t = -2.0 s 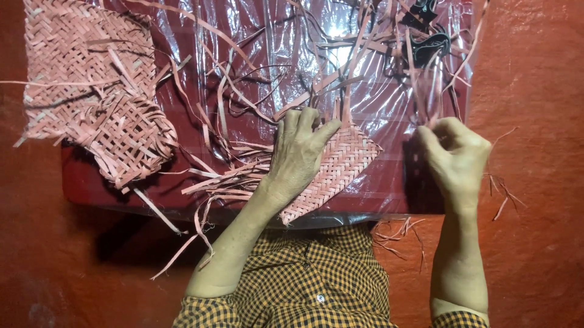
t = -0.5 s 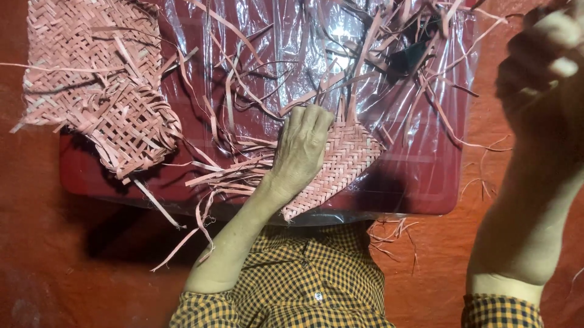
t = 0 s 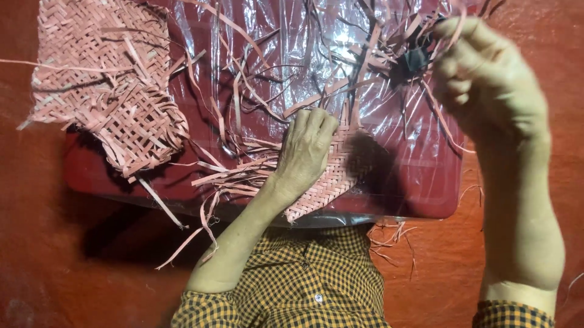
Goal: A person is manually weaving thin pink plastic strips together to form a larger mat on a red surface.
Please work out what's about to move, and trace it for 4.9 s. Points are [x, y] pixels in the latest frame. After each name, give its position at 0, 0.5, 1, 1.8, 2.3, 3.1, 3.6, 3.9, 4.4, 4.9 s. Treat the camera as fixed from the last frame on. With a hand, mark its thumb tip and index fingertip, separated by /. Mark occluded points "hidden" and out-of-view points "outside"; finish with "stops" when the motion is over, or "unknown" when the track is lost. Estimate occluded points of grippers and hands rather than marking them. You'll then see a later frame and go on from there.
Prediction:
flat pink plastic strip: [456, 23] [429, 68] [412, 99] [402, 111] [388, 82] [366, 66] stops
left hand: [333, 137]/[332, 126] [323, 131]/[333, 126] [322, 142]/[331, 135] [322, 141]/[332, 135] [321, 140]/[331, 133] [323, 140]/[334, 127] [322, 140]/[341, 126] [318, 142]/[350, 131] [317, 142]/[356, 125] [334, 144]/[354, 128]
right hand: [449, 56]/[443, 33] [390, 103]/[394, 94] [349, 125]/[351, 113] [337, 123]/[339, 126] [341, 115]/[341, 111] [340, 113]/[347, 110] [380, 95]/[373, 90] [387, 115]/[380, 107] [362, 105]/[360, 98] [373, 104]/[371, 108]

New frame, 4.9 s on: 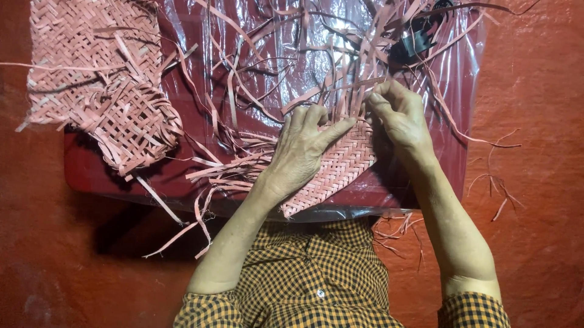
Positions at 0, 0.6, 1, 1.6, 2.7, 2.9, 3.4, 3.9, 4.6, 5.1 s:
thin curved pink strand: hidden hidden hidden [338, 50] [24, 80] stops
left hand: [330, 137]/[350, 120] [329, 136]/[346, 128] [336, 137]/[342, 122] [334, 139]/[349, 114] [328, 138]/[338, 124] [326, 143]/[344, 123] [333, 136]/[345, 127] [335, 135]/[340, 118] [334, 137]/[340, 121] [333, 137]/[345, 119]
right hand: [371, 94]/[369, 98] [370, 126]/[359, 111] [356, 128]/[357, 116] [336, 80]/[344, 67] [379, 96]/[383, 76] [361, 116]/[362, 88] [370, 127]/[355, 116] [352, 138]/[360, 119] stops

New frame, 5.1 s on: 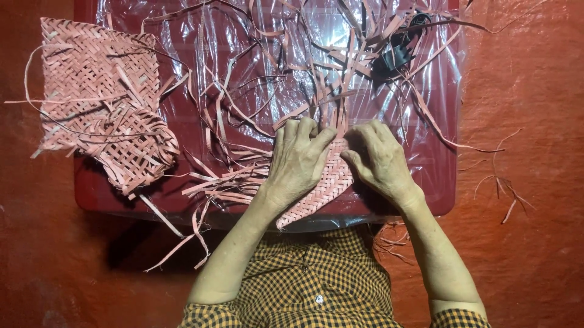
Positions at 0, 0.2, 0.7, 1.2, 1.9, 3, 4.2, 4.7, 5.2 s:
left hand: [324, 149]/[333, 131] [323, 148]/[330, 134] [321, 147]/[333, 132] [330, 151]/[343, 142] [337, 154]/[341, 134] [328, 139]/[333, 138] [316, 143]/[330, 111] [323, 137]/[335, 123] [329, 128]/[343, 113]
right hand: [341, 151]/[346, 134] [341, 152]/[347, 135] [343, 151]/[351, 140] [350, 115]/[354, 101] [347, 144]/[348, 144] [358, 143]/[345, 135] [342, 137]/[344, 134] stops

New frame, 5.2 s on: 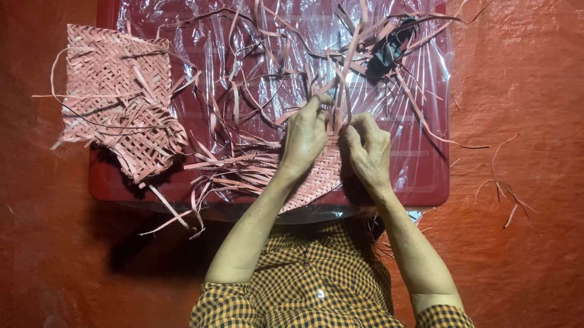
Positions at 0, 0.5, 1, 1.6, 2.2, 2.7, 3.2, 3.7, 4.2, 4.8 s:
left hand: [326, 118]/[338, 103] [340, 125]/[340, 119] [327, 127]/[328, 121] [328, 139]/[326, 138] [322, 119]/[319, 114] [319, 125]/[320, 122] [319, 126]/[318, 125] [309, 118]/[312, 122] [334, 133]/[350, 123] [313, 123]/[302, 88]
right hand: [341, 126]/[341, 127] [339, 125]/[339, 127] [344, 120]/[344, 124] [342, 138]/[341, 131] [334, 141]/[340, 132] [335, 143]/[341, 135] [359, 132]/[348, 118] [335, 135]/[329, 125] [327, 133]/[331, 130] [332, 127]/[330, 126]

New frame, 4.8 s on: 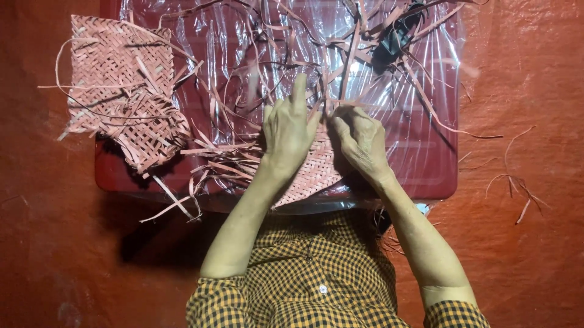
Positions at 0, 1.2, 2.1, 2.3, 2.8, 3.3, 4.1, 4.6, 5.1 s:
left hand: [316, 114]/[304, 77] [309, 113]/[322, 91] [315, 117]/[312, 83] [309, 116]/[303, 73] [323, 119]/[325, 115] [322, 126]/[333, 119] [324, 126]/[323, 120] [311, 134]/[315, 131] [291, 132]/[307, 119]
right hand: [334, 117]/[333, 116] [334, 120]/[332, 120] [338, 125]/[338, 123] [333, 125]/[333, 121] [334, 126]/[332, 121] [335, 125]/[335, 124] [327, 125]/[326, 122] [324, 131]/[325, 131] [317, 138]/[327, 122]

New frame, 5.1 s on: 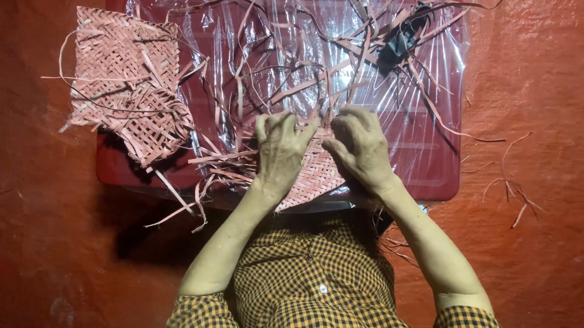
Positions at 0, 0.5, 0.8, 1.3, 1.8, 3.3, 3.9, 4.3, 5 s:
left hand: [297, 131]/[314, 119] [300, 131]/[314, 117] [303, 124]/[317, 109] [328, 117]/[329, 117] [327, 118]/[329, 117] [282, 124]/[296, 121] [299, 134]/[306, 130] [306, 131]/[311, 130] [298, 120]/[303, 115]
right hand: [323, 138]/[334, 122] [324, 137]/[334, 126] [329, 140]/[333, 126] [330, 139]/[348, 117] [351, 123]/[358, 100] [321, 139]/[332, 121] [322, 140]/[332, 126] [324, 141]/[335, 128] [444, 125]/[451, 125]

